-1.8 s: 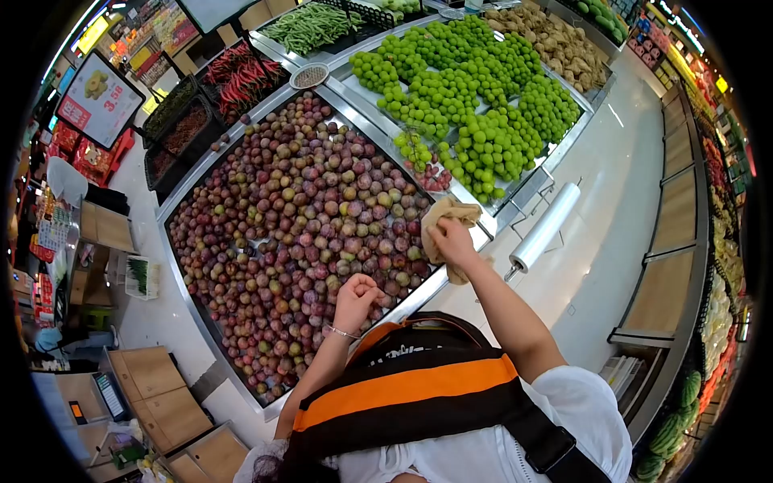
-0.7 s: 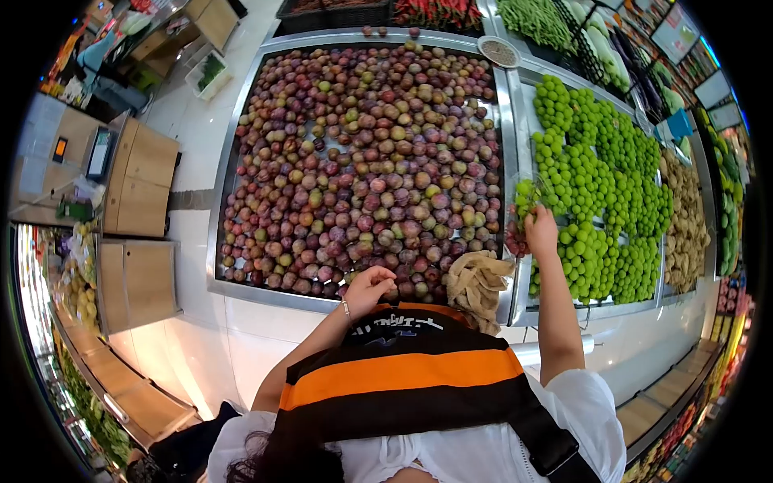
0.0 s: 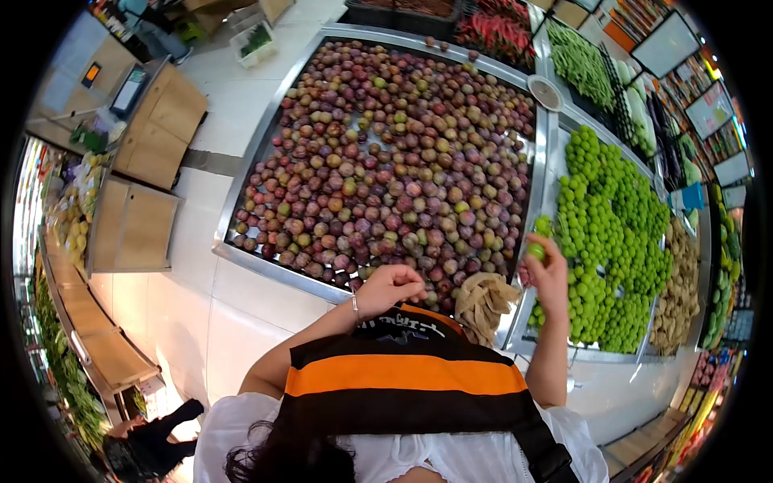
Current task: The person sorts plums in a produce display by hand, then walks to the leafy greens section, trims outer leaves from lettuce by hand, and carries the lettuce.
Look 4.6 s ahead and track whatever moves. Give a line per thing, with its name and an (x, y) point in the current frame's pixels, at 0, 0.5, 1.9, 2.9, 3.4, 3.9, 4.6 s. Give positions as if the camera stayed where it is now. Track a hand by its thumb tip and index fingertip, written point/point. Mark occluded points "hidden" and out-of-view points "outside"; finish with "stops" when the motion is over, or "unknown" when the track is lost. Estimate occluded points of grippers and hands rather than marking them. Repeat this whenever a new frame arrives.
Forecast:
green grape: (535, 251) (444, 287) hidden (400, 288) (408, 319) (356, 280) (427, 287)
left hand: (419, 285)/(423, 286) (435, 298)/(446, 272) outside (380, 281)/(408, 269) (408, 294)/(418, 314) (359, 270)/(366, 268) (410, 303)/(443, 258)
right hand: (525, 257)/(527, 242) (450, 297)/(458, 277) (465, 312)/(496, 292) (482, 331)/(493, 315) (475, 321)/(485, 304) (485, 307)/(486, 292) (484, 308)/(488, 297)

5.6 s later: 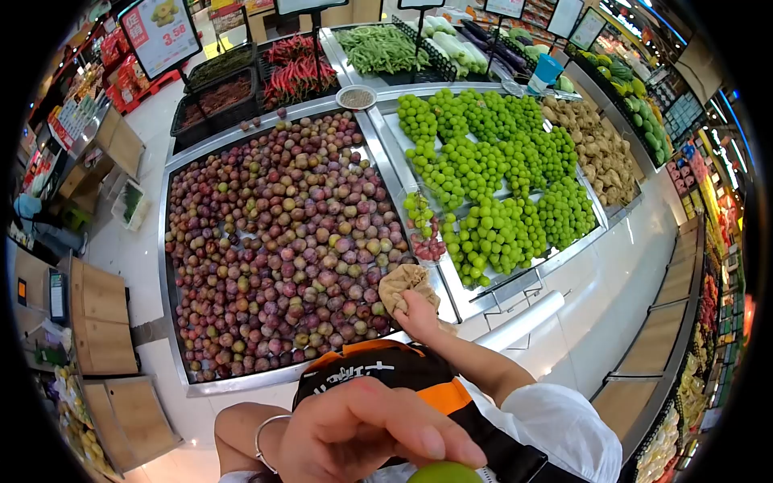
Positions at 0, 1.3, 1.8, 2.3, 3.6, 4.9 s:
left hand: outside/(422, 455) (423, 369)/(423, 352) (463, 261)/(479, 276) (440, 276)/(451, 304) (206, 328)/(194, 303) (167, 315)/(178, 313)

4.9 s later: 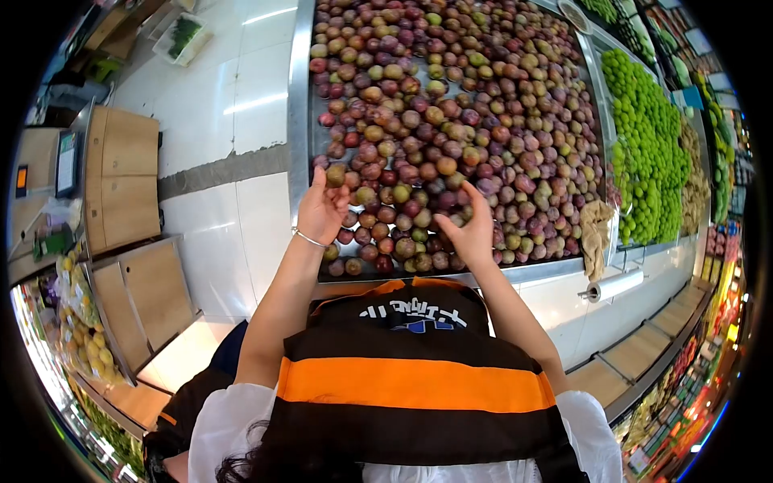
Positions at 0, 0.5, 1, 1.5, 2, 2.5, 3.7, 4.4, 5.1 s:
dark purple plum: hidden hidden hidden hidden (357, 238) (388, 239) (390, 249) (385, 237) (365, 255)
left hand: (319, 174)/(342, 173) (361, 208)/(353, 179) (409, 206)/(415, 186) (351, 197)/(356, 199) (357, 214)/(370, 226) (377, 231)/(395, 226) (383, 238)/(391, 231) (380, 219)/(394, 228) (370, 227)/(382, 237)
right hand: (441, 217)/(467, 183) (474, 206)/(496, 182) (454, 153)/(472, 133) (415, 188)/(419, 166) (484, 259)/(509, 231) (461, 238)/(482, 218) (458, 219)/(480, 190) (496, 160)/(525, 147) (511, 168)/(536, 151)

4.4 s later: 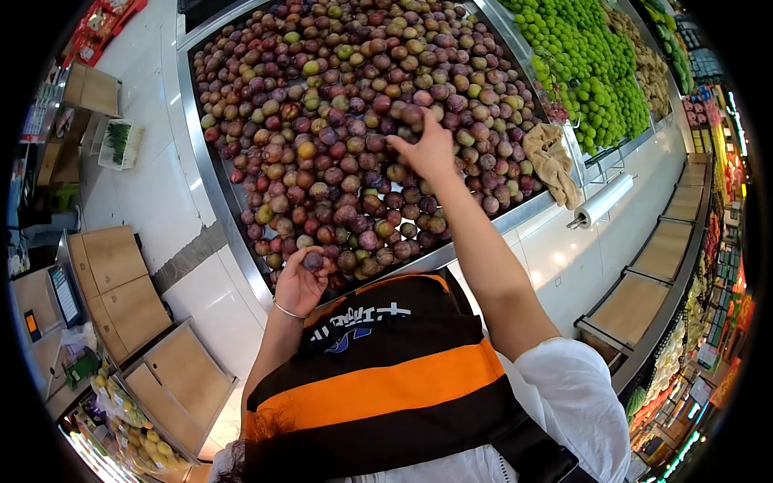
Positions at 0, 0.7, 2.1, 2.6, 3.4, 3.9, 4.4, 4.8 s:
dark purple plum: (313, 261) (302, 283) (313, 289) (319, 281) (328, 269) stops
left hand: (300, 247)/(318, 249) (297, 257)/(310, 262) (311, 261)/(318, 256) (322, 264)/(324, 263) (333, 260)/(327, 261) stops
right hand: (393, 139)/(419, 111) (410, 140)/(429, 110) (371, 184)/(376, 151) (440, 115)/(467, 75) (412, 134)/(399, 92) (425, 51)/(425, 9) (403, 39)/(404, 11) (379, 80)/(367, 43)

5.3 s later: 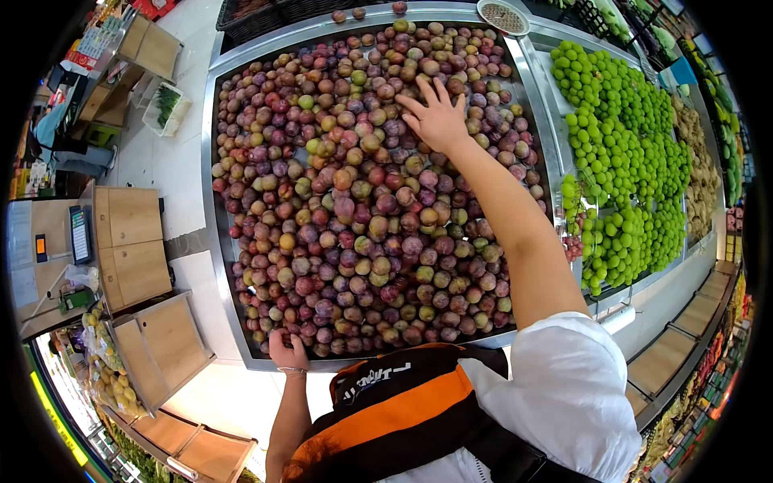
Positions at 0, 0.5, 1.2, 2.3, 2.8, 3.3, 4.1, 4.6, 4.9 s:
beige cloth: (534, 296) (534, 296) (534, 296) (534, 296) (534, 296) (534, 296) (534, 296) (574, 323) (553, 294)
dark purple plum: (286, 341) (286, 340) (286, 341) (287, 340) (286, 340) (286, 341) (334, 351) (370, 358) (369, 359)
left hand: (293, 335)/(288, 333) (292, 334)/(287, 332) (294, 336)/(288, 336) (292, 335)/(287, 335) (292, 336)/(288, 335) (292, 335)/(286, 335) (406, 354)/(415, 350) (368, 344)/(376, 346) (367, 346)/(378, 350)
right hand: (409, 113)/(406, 93) (442, 122)/(450, 96) (380, 253)/(384, 212) (452, 90)/(449, 89) (457, 90)/(457, 87) (460, 96)/(464, 96) (467, 359)/(477, 342) (606, 360)/(607, 353) (558, 322)/(576, 312)

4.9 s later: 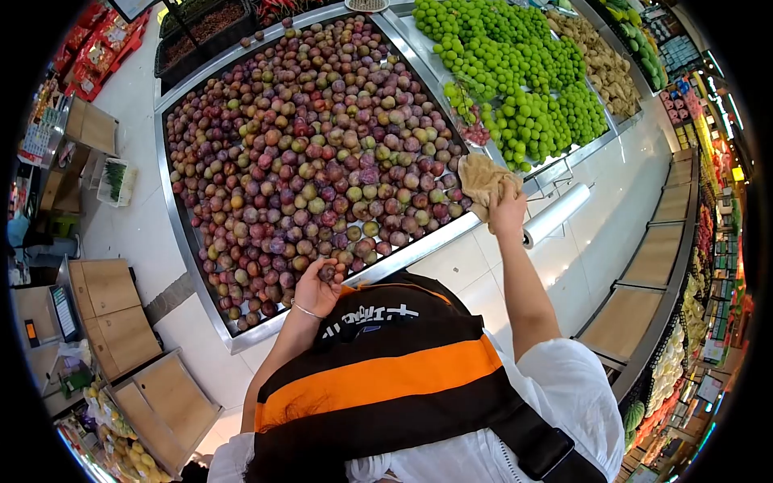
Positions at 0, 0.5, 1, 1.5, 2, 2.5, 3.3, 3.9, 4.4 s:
beige cloth: (486, 184) (475, 215) (382, 261) (289, 311) (287, 308) (331, 354) outside outside outside
dark purple plum: (326, 273) (310, 301) (285, 341) (274, 365) (257, 375) (295, 424) outside outside outside
left hand: (320, 259)/(331, 261) (304, 280)/(311, 288) (277, 327)/(286, 331) (262, 360)/(269, 358) (248, 377)/(250, 367) (280, 426)/(290, 418) outside outside outside
right hand: (497, 196)/(508, 180) (481, 227)/(485, 215) (377, 292)/(376, 280) (283, 340)/(278, 330) (258, 321)/(252, 320) (322, 370)/(301, 366) outside outside outside

